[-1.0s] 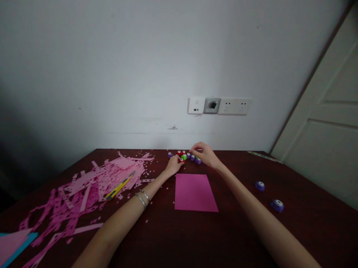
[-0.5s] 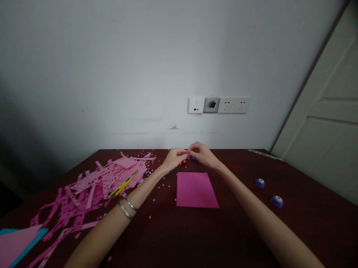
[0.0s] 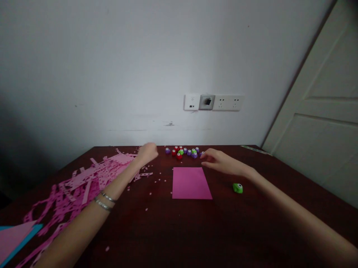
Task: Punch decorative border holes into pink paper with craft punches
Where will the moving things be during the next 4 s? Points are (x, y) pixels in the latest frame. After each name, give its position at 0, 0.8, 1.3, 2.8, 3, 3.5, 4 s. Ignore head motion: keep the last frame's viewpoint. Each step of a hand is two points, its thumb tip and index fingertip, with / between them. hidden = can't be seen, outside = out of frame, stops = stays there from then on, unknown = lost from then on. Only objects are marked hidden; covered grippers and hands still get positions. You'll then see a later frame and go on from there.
green craft punch: (238, 188) (231, 181) (217, 165) (196, 158) stops
purple craft punch: hidden hidden hidden (239, 162) (216, 154) (180, 154) (178, 156)
purple craft punch: hidden hidden hidden (257, 184) (250, 164) (216, 167) (198, 159)
right hand: (203, 164)/(201, 160) (234, 184)/(228, 177) (219, 167)/(212, 159) (257, 186)/(255, 185) (254, 165)/(246, 165) (214, 169)/(213, 169) (195, 163)/(197, 161)

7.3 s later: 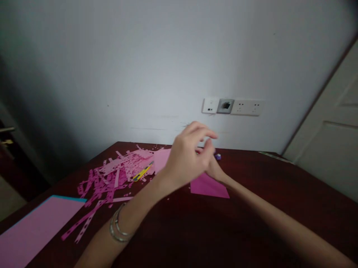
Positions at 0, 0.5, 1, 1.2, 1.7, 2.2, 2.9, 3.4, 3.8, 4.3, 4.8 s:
light pink paper sheet: (162, 159) (205, 179) (207, 180) (207, 180) (209, 172) (208, 159) (207, 162) (207, 161) (206, 161) (204, 175) (203, 176)
right hand: (193, 160)/(186, 161) (227, 189)/(218, 185) (225, 183)/(217, 182) (224, 183)/(217, 182) (225, 170)/(226, 162) (216, 165)/(215, 164) (216, 167)/(218, 162) (218, 167)/(217, 162) (218, 167)/(215, 164) (217, 178)/(213, 174) (216, 178)/(214, 175)

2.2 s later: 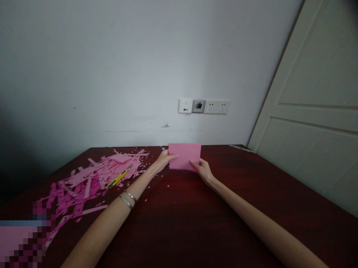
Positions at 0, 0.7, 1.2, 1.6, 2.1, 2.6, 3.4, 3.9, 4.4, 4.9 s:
light pink paper sheet: (185, 156) (184, 159) (184, 159) (184, 159) (183, 173) stops
left hand: (179, 156)/(179, 151) (175, 160)/(176, 158) (173, 160)/(175, 160) (172, 160)/(175, 157) (173, 171)/(174, 171) (171, 173)/(170, 166) (171, 173)/(170, 166) (166, 165)/(165, 160) (159, 165)/(162, 163) (159, 165)/(162, 163)
right hand: (191, 161)/(191, 161) (192, 163)/(193, 159) (193, 163)/(193, 159) (193, 163)/(192, 160) (194, 173)/(191, 170) (192, 173)/(191, 171) (192, 174)/(195, 165) (199, 164)/(203, 162) (211, 165)/(210, 163) (212, 166)/(210, 163)

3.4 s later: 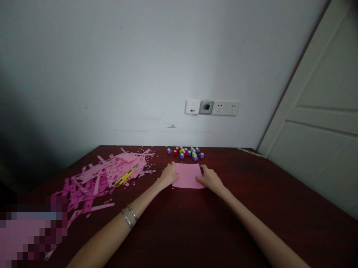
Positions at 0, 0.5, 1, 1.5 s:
left hand: (176, 174)/(175, 167) (172, 167)/(171, 161) (164, 166)/(167, 164) (164, 166)/(167, 164)
right hand: (198, 177)/(200, 168) (205, 168)/(209, 166) (218, 169)/(216, 166) (218, 170)/(217, 166)

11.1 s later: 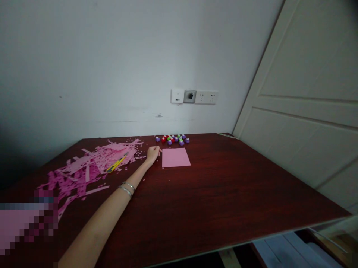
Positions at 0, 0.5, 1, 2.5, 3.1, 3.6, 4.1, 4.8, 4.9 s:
purple craft punch: (182, 143) (182, 143) (182, 143) (181, 144) (181, 144) (176, 141) (176, 145) (172, 145) (171, 146)
left hand: (158, 147)/(161, 152) (158, 148)/(161, 153) (158, 148)/(161, 153) (162, 149)/(162, 153) (171, 161)/(165, 152) (171, 161)/(165, 152) (177, 169)/(172, 156) (175, 169)/(172, 170) (175, 169)/(173, 170)

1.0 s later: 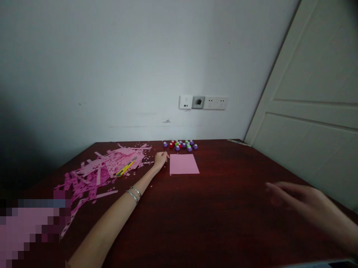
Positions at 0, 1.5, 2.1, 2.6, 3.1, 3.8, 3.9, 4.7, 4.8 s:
purple craft punch: (190, 150) (189, 149) (189, 149) (184, 147) (184, 151) (179, 151) (179, 152) (176, 154) (176, 154)
left hand: (166, 153)/(168, 158) (169, 154)/(170, 158) (179, 167)/(173, 157) (179, 167)/(173, 158) (185, 176)/(180, 162) (183, 176)/(180, 177) (183, 176)/(181, 177) (184, 178)/(182, 179) (185, 179)/(182, 180)

